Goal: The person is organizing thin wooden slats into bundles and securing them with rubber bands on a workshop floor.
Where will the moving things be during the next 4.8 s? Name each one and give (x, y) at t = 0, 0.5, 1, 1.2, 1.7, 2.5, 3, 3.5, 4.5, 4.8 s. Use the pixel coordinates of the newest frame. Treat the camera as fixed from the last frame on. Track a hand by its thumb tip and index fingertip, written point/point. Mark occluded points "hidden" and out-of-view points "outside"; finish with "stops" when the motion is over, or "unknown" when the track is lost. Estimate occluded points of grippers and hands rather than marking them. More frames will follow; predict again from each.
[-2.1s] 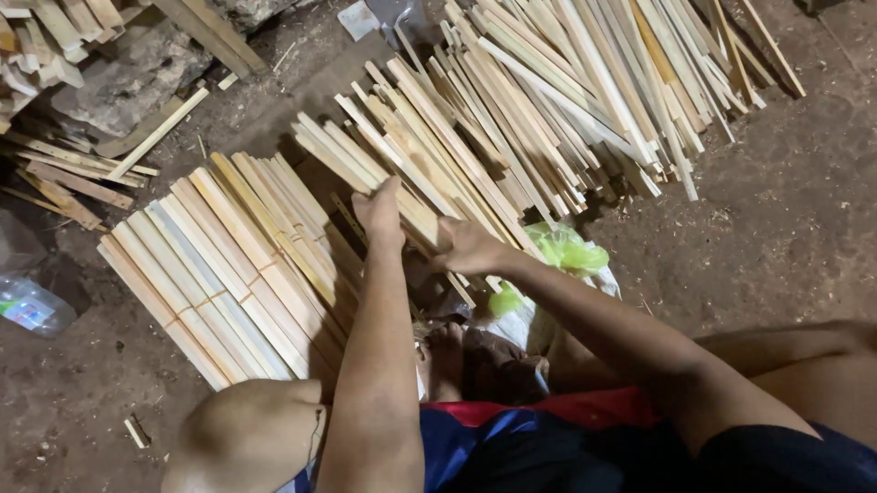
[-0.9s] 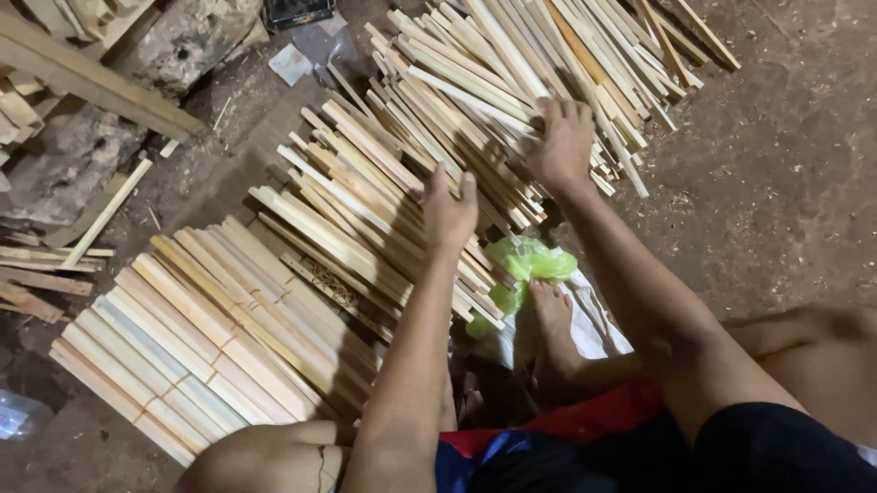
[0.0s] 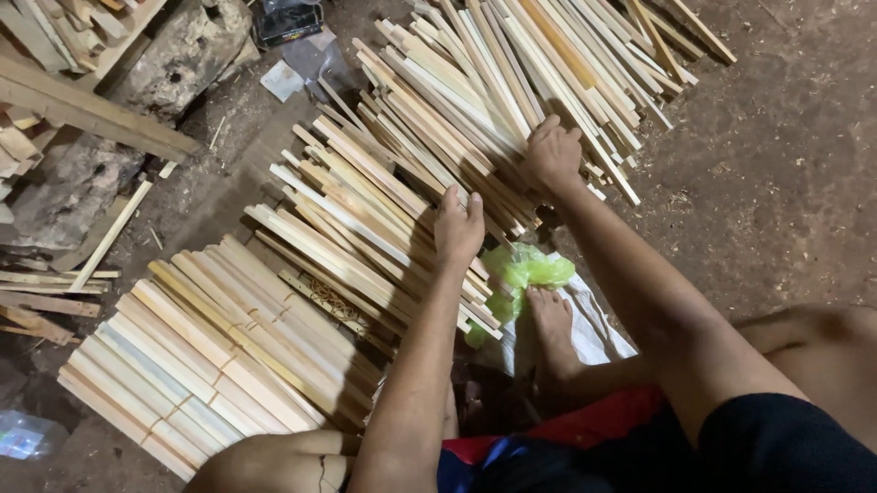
handful of pale wooden slats: (510, 96) (510, 118) (461, 163) (434, 198) (332, 260) (336, 260) (338, 261) (338, 261) (338, 261) hidden
handful of pinkish-grey slats: hidden hidden hidden hidden (431, 130) (431, 130) (431, 130) (450, 123) (382, 190) (339, 237)
left hand: (480, 197)/(460, 191) (472, 198)/(454, 193) (459, 193)/(460, 204) (457, 200)/(441, 209) (334, 228)/(309, 244) (333, 243)/(302, 258) (365, 218)/(318, 213) (464, 208)/(439, 194) (385, 204)/(379, 215) (336, 252)/(348, 248)
right hand: (527, 150)/(548, 136) (518, 182)/(545, 164) (438, 232)/(470, 228) (417, 274)/(445, 277) (405, 331)/(410, 302) (403, 319)/(399, 303) (499, 186)/(521, 148) (489, 175)/(509, 163) (451, 258)/(446, 236) (419, 288)/(424, 265)

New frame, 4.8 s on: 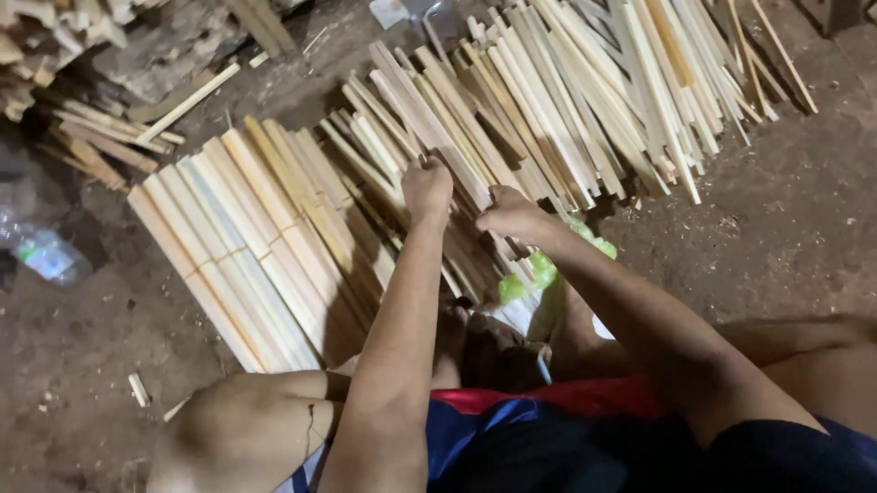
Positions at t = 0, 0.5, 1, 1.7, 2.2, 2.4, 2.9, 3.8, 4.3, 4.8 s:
handful of pinkish-grey slats: (445, 144) (424, 159) (422, 163) hidden hidden hidden hidden hidden hidden hidden
grey-brown slat bundle: hidden hidden hidden (365, 171) (357, 179) (346, 187) (265, 250) (250, 274) (252, 274) (293, 272)
left hand: (433, 160)/(436, 166) (424, 198)/(422, 193) (427, 212)/(424, 204) (363, 182)/(360, 170) (348, 188)/(338, 174) (332, 185)/(326, 172) (143, 173)/(78, 135) (152, 205)/(171, 195) (153, 201)/(172, 195) (213, 197)/(233, 187)
right hand: (483, 225)/(489, 209) (448, 219)/(469, 185) (459, 210)/(474, 209) (420, 254)/(429, 235) (409, 270)/(414, 247) (395, 275)/(409, 261) (391, 338)/(417, 324) (344, 276)/(346, 249) (349, 261)/(348, 247) (406, 224)/(413, 224)

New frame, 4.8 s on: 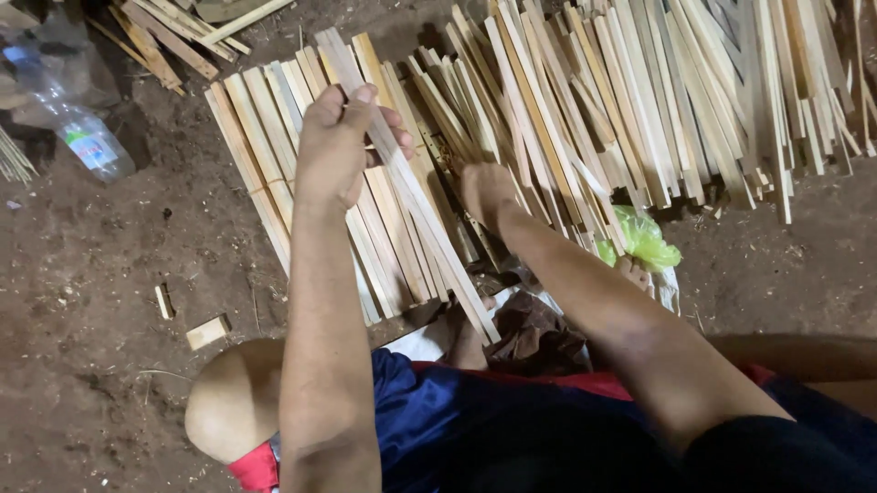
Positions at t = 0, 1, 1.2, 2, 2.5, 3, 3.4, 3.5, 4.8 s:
grey-brown slat bundle: (408, 186) (463, 211) (462, 209) (493, 223) (526, 233) (484, 234) (523, 203) (535, 212) (575, 205)
orange rubber band: hidden (507, 135) (501, 134) (527, 159) (577, 137) (505, 246) (568, 159) (586, 163) (611, 134)
left hand: (361, 89)/(373, 88) (493, 134)/(477, 144) (487, 140)/(475, 148) (535, 154)/(527, 160) (576, 197)/(568, 180) (509, 181)/(503, 193) (571, 177)/(548, 195) (584, 186)/(558, 204) (599, 200)/(583, 179)
right hand: (480, 182)/(484, 185) (514, 133)/(511, 130) (509, 130)/(507, 129) (518, 127)/(506, 138) (587, 110)/(573, 116) (513, 266)/(506, 271) (620, 95)/(584, 124) (638, 80)/(599, 110) (605, 96)/(602, 126)

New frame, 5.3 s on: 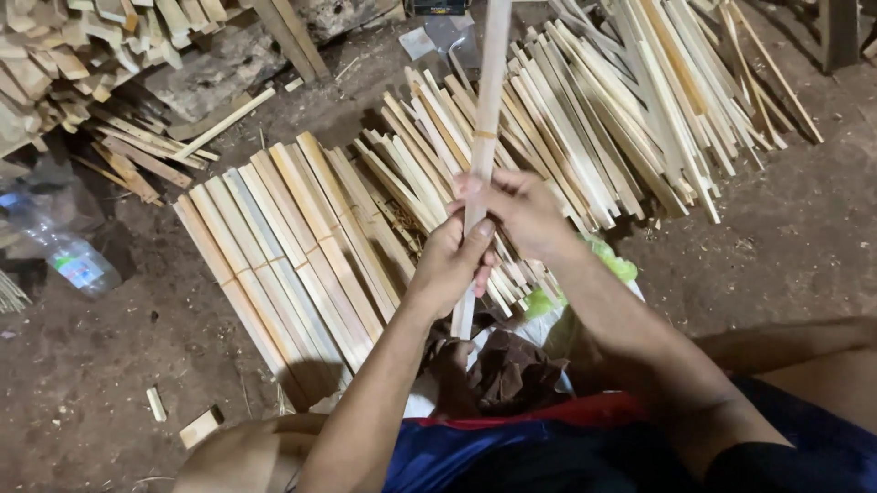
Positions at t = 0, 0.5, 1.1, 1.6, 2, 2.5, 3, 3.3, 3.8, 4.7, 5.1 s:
grey-brown slat bundle: (484, 151) (429, 166) (323, 218) (321, 228) (332, 228) stops
orange rubber band: (485, 134) (428, 157) (321, 213) (317, 224) (333, 224) stops
pale pink slat bundle: hidden hidden hidden hidden hidden hidden (449, 202) (394, 181) (417, 220) stops
left hand: (487, 221)/(490, 240) (436, 224)/(440, 225) (359, 277)/(351, 262) (374, 285)/(352, 271) (396, 252)/(379, 237) (464, 239)/(457, 228) (442, 225)/(445, 223) (395, 196)/(387, 188) (417, 218)/(407, 202) (419, 218)/(415, 212) (416, 220)/(409, 213)
right hand: (470, 172)/(462, 179) (420, 193)/(426, 206) (340, 243)/(350, 225) (336, 248)/(336, 238) (410, 221)/(403, 215) (479, 209)/(485, 206) (459, 225)/(466, 229) (460, 309)/(473, 301) (484, 221)/(492, 222) (450, 262)/(457, 250) (454, 290)/(452, 273)

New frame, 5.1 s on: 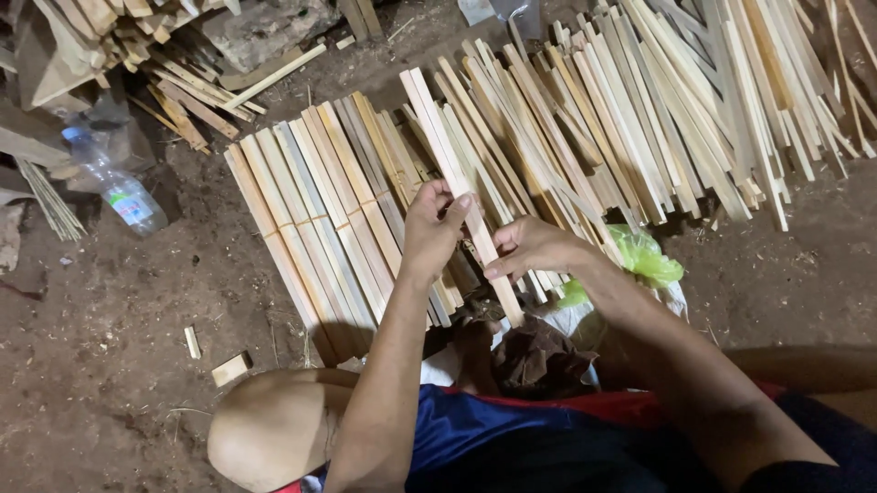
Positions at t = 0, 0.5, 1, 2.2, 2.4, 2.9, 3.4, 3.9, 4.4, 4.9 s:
pale pink slat bundle: (463, 197) (459, 203) (410, 216) (479, 228) (492, 229) (512, 252) (452, 219) (518, 252) (471, 220) (505, 223)
orange rubber band: hidden hidden hidden (502, 189) (528, 199) (551, 167) (507, 217) (550, 211) (495, 228) (544, 211)
left hand: (464, 198)/(457, 190) (456, 195)/(452, 187) (386, 164)/(403, 162) (488, 185)/(501, 188) (500, 193)/(513, 199) (528, 214)/(537, 209) (459, 183)/(462, 185) (556, 228)/(538, 213) (464, 195)/(480, 170) (527, 205)/(529, 208)
right hand: (492, 273)/(491, 256) (487, 276)/(488, 262) (476, 215)/(478, 213) (505, 177)/(504, 181) (519, 166)/(511, 173) (576, 156)/(553, 154) (547, 189)/(543, 207) (572, 189)/(549, 192) (507, 240)/(504, 250) (621, 114)/(569, 153)

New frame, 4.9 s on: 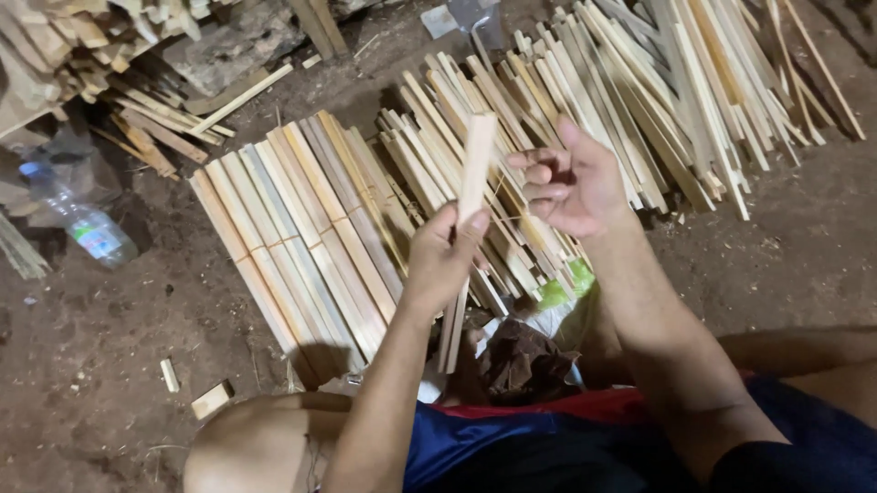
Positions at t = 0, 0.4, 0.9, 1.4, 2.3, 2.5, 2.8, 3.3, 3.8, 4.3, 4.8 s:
pale pink slat bundle: (465, 233) (498, 246) (410, 219) (376, 234) (349, 247) (356, 233) (348, 217) (243, 260) (217, 279) stops
orange rubber band: (504, 218) (535, 205) (390, 194) (358, 214) (331, 231) (343, 213) (337, 199) (231, 245) (203, 262) (210, 257) (215, 260)
left hand: (484, 213)/(488, 216) (514, 242)/(516, 249) (420, 198)/(407, 164) (342, 172)/(381, 201) (301, 190)/(316, 185) (336, 198)/(348, 195) (345, 219)/(333, 207) (249, 267)/(248, 257) (240, 284)/(247, 271) (247, 276)/(247, 267) (327, 235)/(323, 228)
right hand: (568, 119)/(523, 159) (576, 120)/(546, 151) (458, 283)/(456, 255) (430, 331)/(449, 344) (409, 289)/(405, 283) (406, 274)/(401, 272) (379, 254)/(379, 247) (283, 291)/(273, 287) (266, 298)/(268, 308) (273, 285)/(272, 292) (378, 227)/(381, 216)

